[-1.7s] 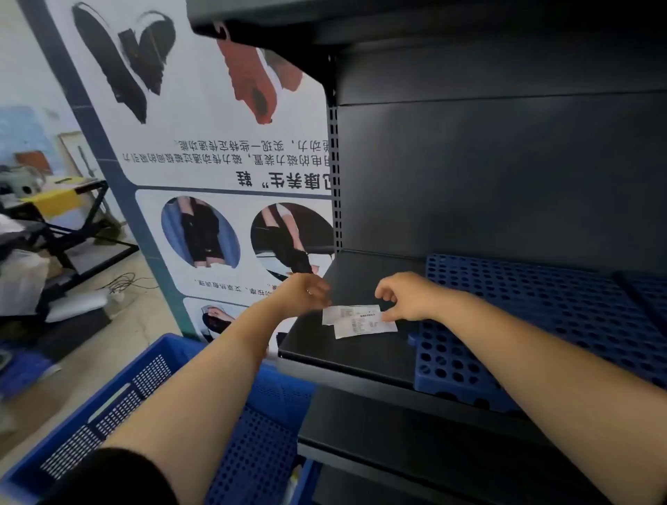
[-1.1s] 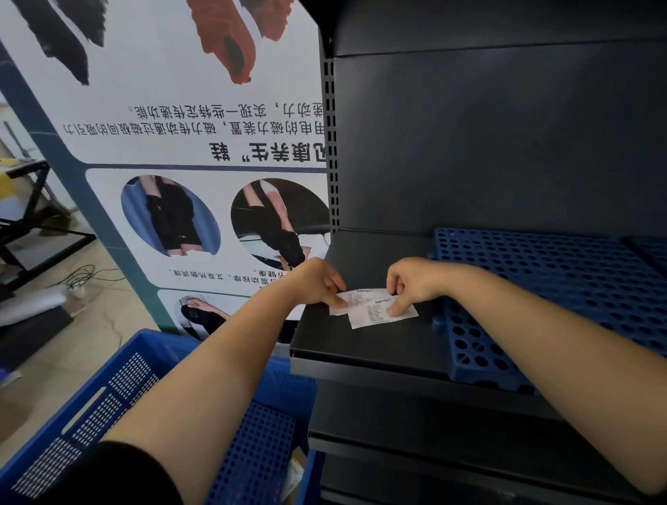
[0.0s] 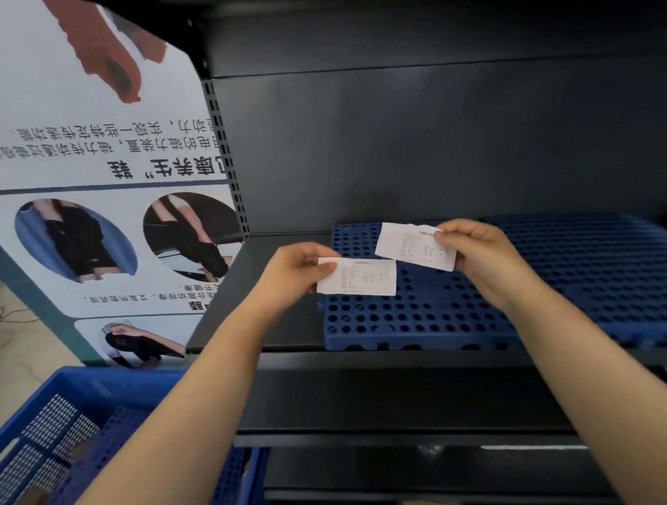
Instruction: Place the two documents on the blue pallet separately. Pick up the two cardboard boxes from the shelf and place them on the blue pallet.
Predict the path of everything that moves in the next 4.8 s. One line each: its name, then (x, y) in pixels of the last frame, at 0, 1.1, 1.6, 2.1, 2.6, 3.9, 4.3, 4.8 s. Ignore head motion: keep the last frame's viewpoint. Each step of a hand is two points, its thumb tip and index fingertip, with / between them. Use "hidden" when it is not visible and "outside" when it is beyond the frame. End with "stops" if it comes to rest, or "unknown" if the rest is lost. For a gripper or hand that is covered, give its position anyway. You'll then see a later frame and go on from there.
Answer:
white paper receipt: (356, 277) (436, 317) (448, 320) stops
white paper receipt: (416, 246) (525, 286) (541, 284) outside outside outside stops
left hand: (332, 265)/(341, 259) (412, 308)/(414, 302) (446, 282)/(445, 280) (619, 284)/(627, 287) (661, 293)/(661, 292) outside outside outside
right hand: (432, 234)/(426, 236) (524, 271)/(519, 269) (539, 267)/(536, 264) (654, 278)/(651, 274) outside outside outside unknown

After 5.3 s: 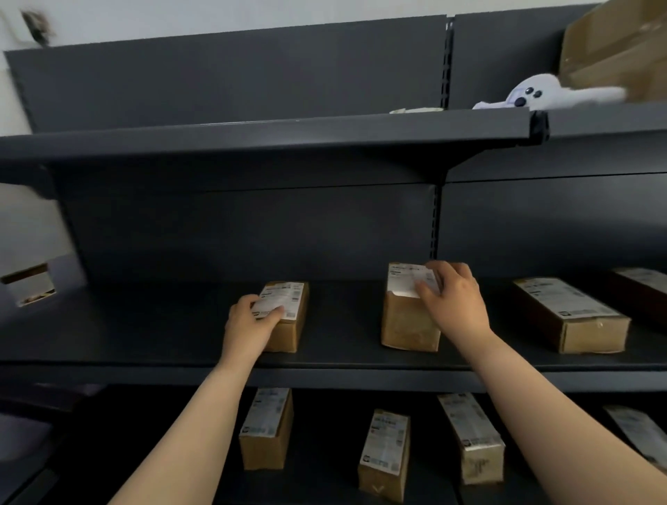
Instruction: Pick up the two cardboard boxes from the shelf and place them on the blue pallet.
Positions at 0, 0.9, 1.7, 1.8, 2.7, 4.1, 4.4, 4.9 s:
small flat cardboard box: (281, 314) (342, 295) (203, 351) (156, 380) hidden hidden hidden hidden
tall cardboard box: (411, 306) (393, 291) (291, 329) (255, 353) hidden hidden hidden hidden
left hand: (283, 305)/(260, 296) (342, 296)/(323, 284) (201, 383)/(162, 353) (155, 419)/(106, 390) unknown
right hand: (416, 278)/(427, 260) (396, 276)/(409, 268) (306, 352)/(303, 296) (277, 378)/(270, 312) unknown

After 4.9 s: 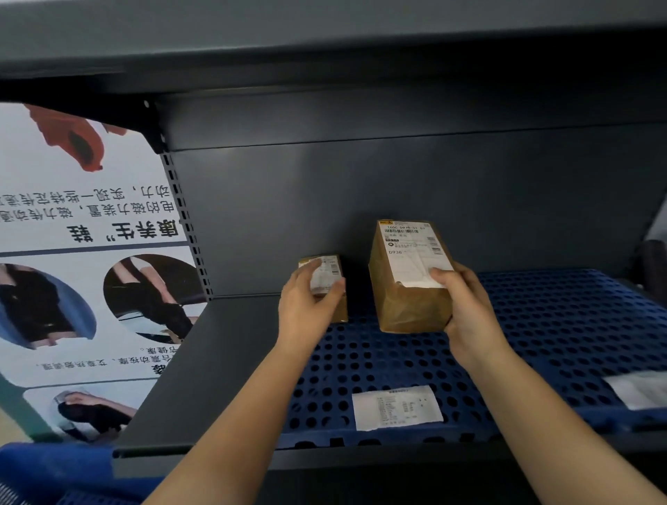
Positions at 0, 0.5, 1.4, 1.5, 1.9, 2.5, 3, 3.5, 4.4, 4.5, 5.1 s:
tall cardboard box: (412, 276) (487, 271) (526, 269) (524, 268) (531, 268) (533, 275) stops
left hand: (342, 277)/(322, 256) (475, 266)/(454, 244) (510, 256)/(496, 254) (506, 256)/(494, 254) (518, 242)/(487, 234) (564, 255)/(563, 215) outside unknown
right hand: (430, 269)/(435, 257) (502, 261)/(503, 254) (532, 252)/(518, 252) (528, 251)/(517, 252) (546, 241)/(542, 242) (631, 273)/(641, 231) outside unknown

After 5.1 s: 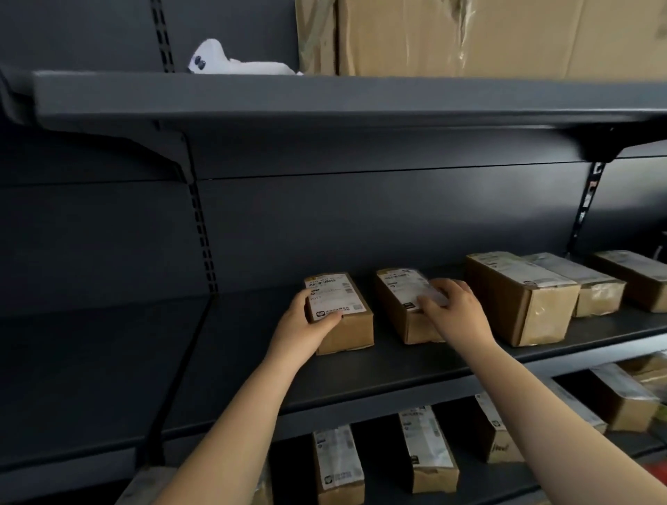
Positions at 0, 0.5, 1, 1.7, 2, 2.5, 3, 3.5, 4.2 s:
small flat cardboard box: (339, 310) (366, 307) (325, 302) hidden hidden hidden hidden hidden hidden
small cardboard box with black logo: (410, 303) (420, 304) (395, 288) outside hidden hidden hidden hidden hidden
left hand: (341, 309)/(316, 284) (372, 306)/(339, 290) (326, 332)/(283, 292) unknown
right hand: (417, 294)/(430, 275) (421, 292)/(429, 283) (400, 297)/(401, 269) outside unknown

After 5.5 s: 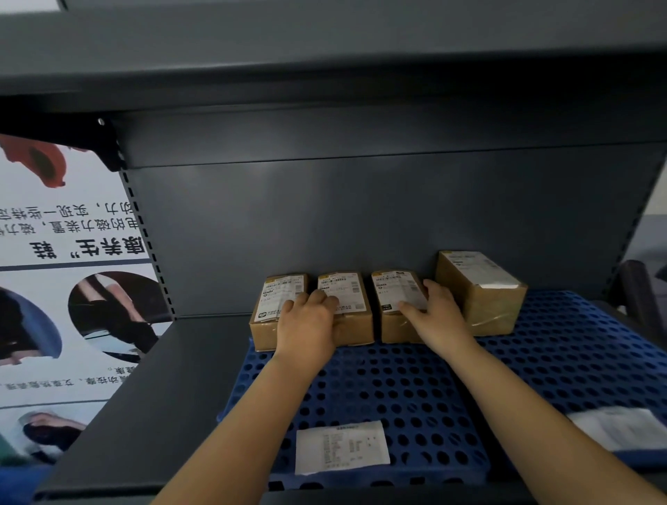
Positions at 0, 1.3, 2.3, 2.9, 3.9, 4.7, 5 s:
small flat cardboard box: (345, 306) (360, 332) stops

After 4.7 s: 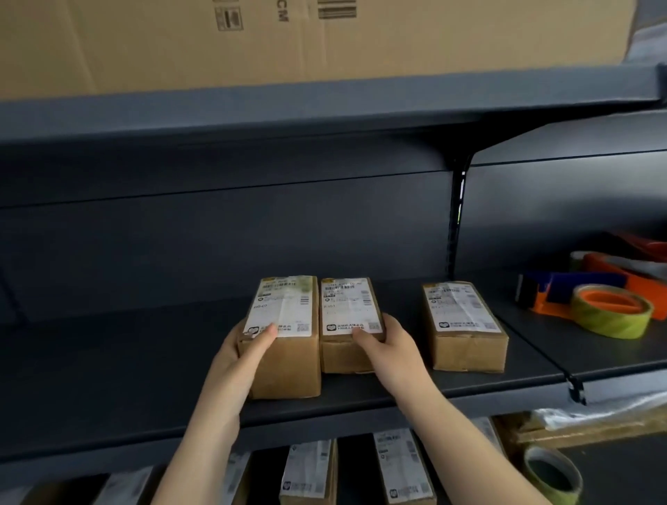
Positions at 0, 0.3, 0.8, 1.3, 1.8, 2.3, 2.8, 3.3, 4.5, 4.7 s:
tall cardboard box with stained label: (283, 335) (268, 326) (152, 373) outside hidden hidden hidden hidden hidden hidden
small flat cardboard box: (350, 323) (343, 304) (254, 320) outside outside hidden hidden hidden hidden hidden
left hand: (278, 322)/(266, 312) (282, 338)/(244, 314) (137, 421)/(106, 365) outside unknown
right hand: (352, 324)/(359, 311) (350, 324)/(367, 290) (266, 350)/(281, 308) outside unknown

